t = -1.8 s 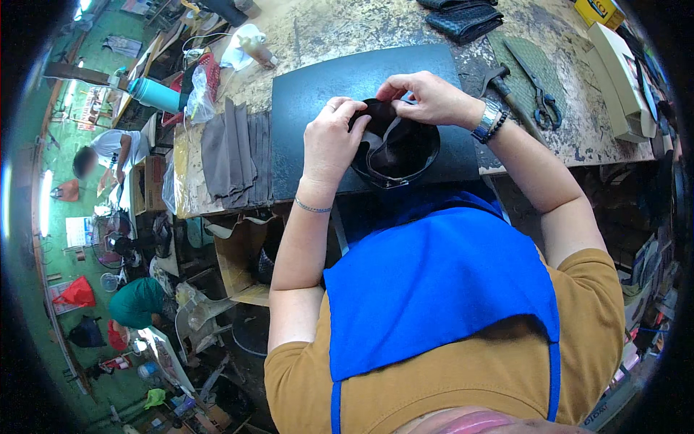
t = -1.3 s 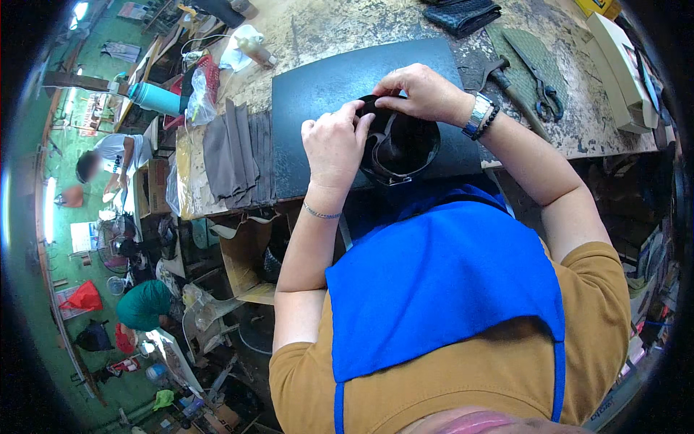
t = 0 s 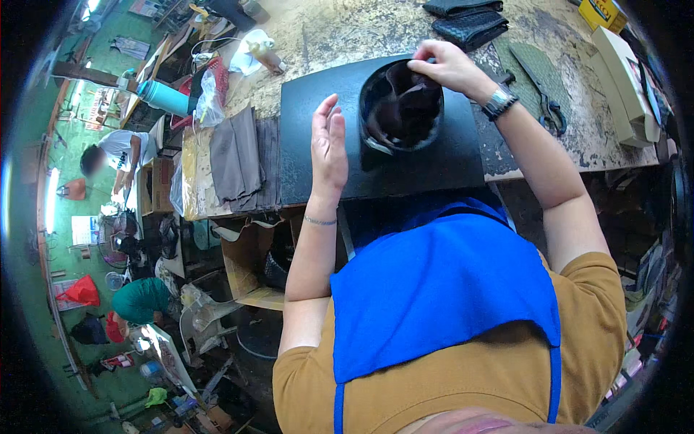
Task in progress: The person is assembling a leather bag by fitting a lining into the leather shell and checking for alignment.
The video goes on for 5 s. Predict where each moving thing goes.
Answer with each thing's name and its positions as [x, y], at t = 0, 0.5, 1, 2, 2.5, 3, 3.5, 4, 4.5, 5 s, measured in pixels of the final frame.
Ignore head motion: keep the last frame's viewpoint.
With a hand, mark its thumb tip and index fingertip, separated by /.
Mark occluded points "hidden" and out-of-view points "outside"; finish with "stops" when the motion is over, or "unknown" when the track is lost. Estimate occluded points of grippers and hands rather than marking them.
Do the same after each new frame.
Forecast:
black leather bag with gray lining: [401, 109] [390, 152] [387, 162] [389, 161] [392, 167] [393, 165] [394, 165] [395, 165] [398, 169] [402, 171]
left hand: [342, 113]/[333, 95] [363, 127]/[347, 92] [390, 158]/[364, 137] [368, 153]/[366, 144] [362, 149]/[364, 152] [363, 143]/[361, 141] stops
right hand: [409, 63]/[414, 64] [414, 191]/[424, 176] [394, 143]/[384, 120] [401, 133]/[398, 128] [384, 141]/[390, 135] [381, 131]/[385, 129] [379, 134]/[386, 131] [377, 130]/[382, 121] [378, 139]/[377, 132] [374, 140]/[375, 133]

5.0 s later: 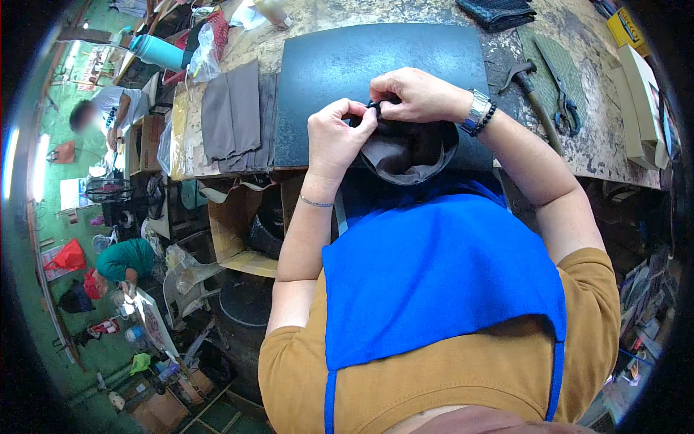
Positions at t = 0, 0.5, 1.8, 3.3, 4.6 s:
black leather bag with gray lining: [408, 144] [369, 116] [381, 119] [381, 119] [377, 124]
left hand: [372, 110]/[366, 111] [328, 107]/[337, 87] [340, 118]/[333, 93] [348, 106]/[334, 79] [338, 121]/[325, 88]
right hand: [382, 108]/[383, 100] [394, 74]/[394, 59] [367, 115]/[371, 108] [373, 100]/[374, 91] [362, 94]/[365, 90]

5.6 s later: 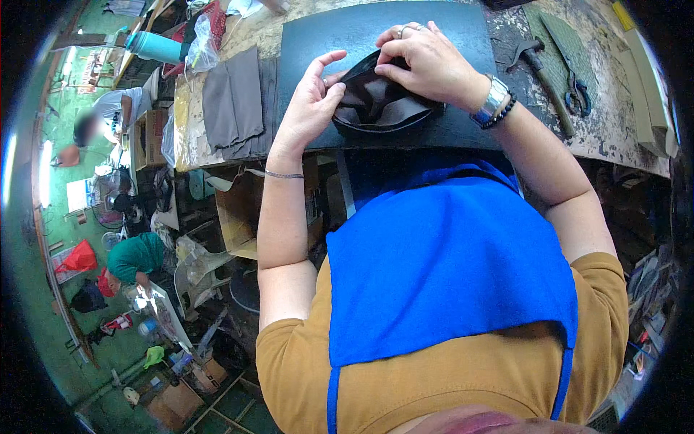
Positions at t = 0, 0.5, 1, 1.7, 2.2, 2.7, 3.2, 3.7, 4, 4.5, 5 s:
black leather bag with gray lining: [386, 98] [389, 101] [391, 103] [394, 111] [396, 113] [398, 111] [396, 110] [397, 116] [401, 117] [409, 103] [405, 98]
left hand: [346, 85]/[346, 53] [350, 94]/[349, 58] [354, 92]/[349, 56] [363, 91]/[353, 58] [369, 83]/[366, 53] [370, 83]/[370, 51] [368, 87]/[369, 54] [383, 83]/[377, 52] [373, 74]/[379, 63] [371, 77]/[386, 65] [371, 75]/[365, 43]
right hand: [382, 65]/[382, 56] [384, 76]/[393, 71] [389, 75]/[400, 71] [382, 79]/[389, 70] [399, 77]/[403, 71] [403, 65]/[408, 56] [399, 66]/[405, 60] [399, 70]/[406, 63] [418, 87]/[408, 63] [423, 56]/[411, 42] [412, 59]/[415, 51]

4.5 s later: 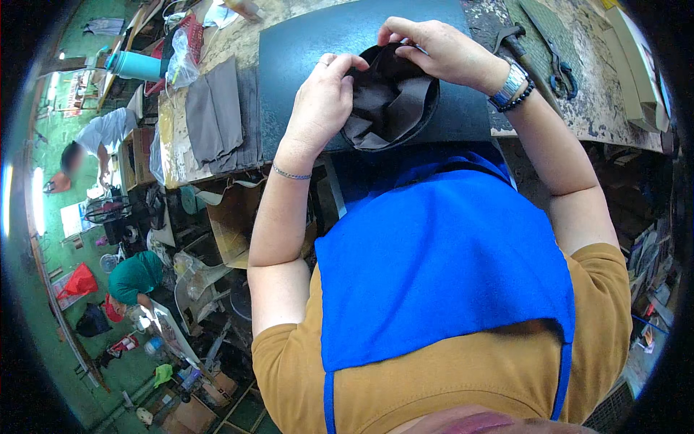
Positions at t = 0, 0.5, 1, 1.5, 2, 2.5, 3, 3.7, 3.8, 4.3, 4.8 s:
black leather bag with gray lining: [389, 99] [385, 94] [378, 90] [376, 90] [379, 92] [385, 95] [401, 95] [408, 98] [409, 97] [411, 101] [389, 67]
left hand: [348, 77]/[363, 63] [349, 74]/[339, 42] [353, 71]/[337, 34] [351, 65]/[337, 32] [360, 60]/[347, 29] [373, 50]/[365, 18] [389, 43]/[384, 11] [401, 42]/[405, 15] [404, 41]/[410, 15] [410, 40]/[421, 19] [360, 83]/[332, 55]
right hand: [400, 49]/[386, 37] [389, 53]/[391, 45] [376, 46]/[387, 40] [372, 45]/[386, 41] [375, 47]/[389, 41] [383, 45]/[395, 42] [406, 53]/[407, 44] [422, 52]/[423, 41] [421, 49]/[422, 39] [419, 41]/[419, 32] [432, 60]/[431, 60]

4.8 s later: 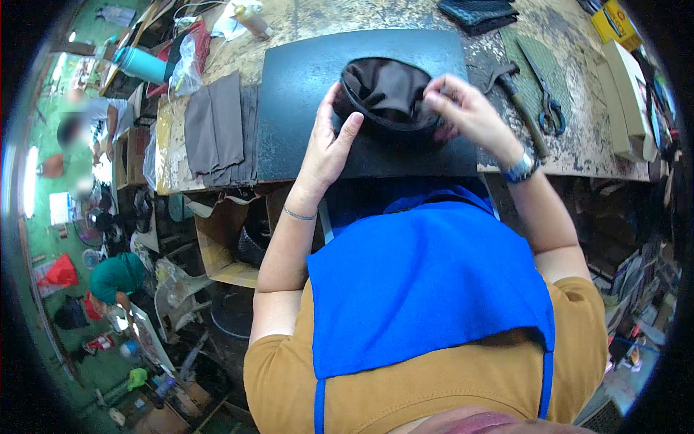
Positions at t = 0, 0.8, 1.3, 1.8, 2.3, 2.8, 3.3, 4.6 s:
black leather bag with gray lining: [388, 100] [386, 118] [368, 102] [368, 105] [367, 105] [371, 105] [385, 137] [388, 151]
left hand: [360, 113]/[336, 83] [363, 152]/[342, 103] [355, 67]/[342, 68] [359, 85]/[349, 84] [358, 81]/[352, 83] [363, 81]/[354, 82] [387, 109]/[378, 104] [381, 119]/[375, 115]
right hand: [429, 97]/[428, 96] [388, 68]/[382, 59] [394, 80]/[397, 74] [396, 73]/[394, 69] [396, 71]/[395, 69] [393, 73]/[396, 74] [411, 115]/[418, 116] [412, 122]/[417, 121]

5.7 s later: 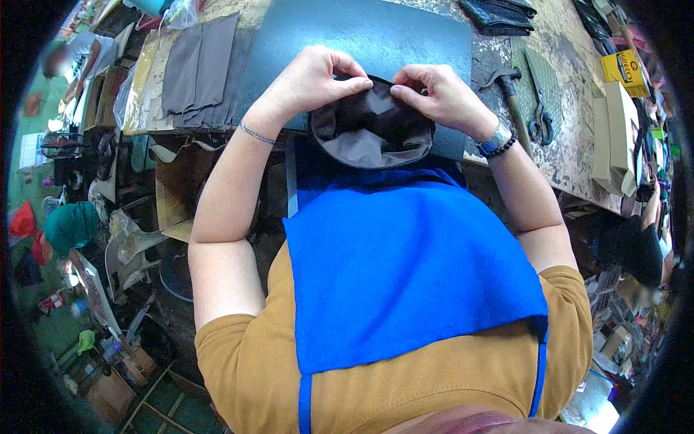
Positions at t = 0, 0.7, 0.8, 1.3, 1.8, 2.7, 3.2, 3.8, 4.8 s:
black leather bag with gray lining: [372, 123] [376, 121] [377, 122] [379, 127] [373, 121] [373, 125] [373, 129] [372, 131] [390, 74]
left hand: [367, 83]/[361, 79] [382, 86]/[367, 77] [385, 89]/[370, 81] [389, 95]/[382, 91] [377, 87]/[367, 83] [379, 87]/[367, 84] [382, 94]/[372, 91] [373, 90]/[364, 85] [365, 46]/[363, 38]
right hand: [394, 91]/[393, 84] [409, 99]/[410, 94] [409, 98]/[408, 93] [411, 95]/[411, 90] [412, 101]/[414, 97] [404, 99]/[409, 96] [400, 99]/[403, 97] [392, 99]/[392, 93] [416, 45]/[418, 41]

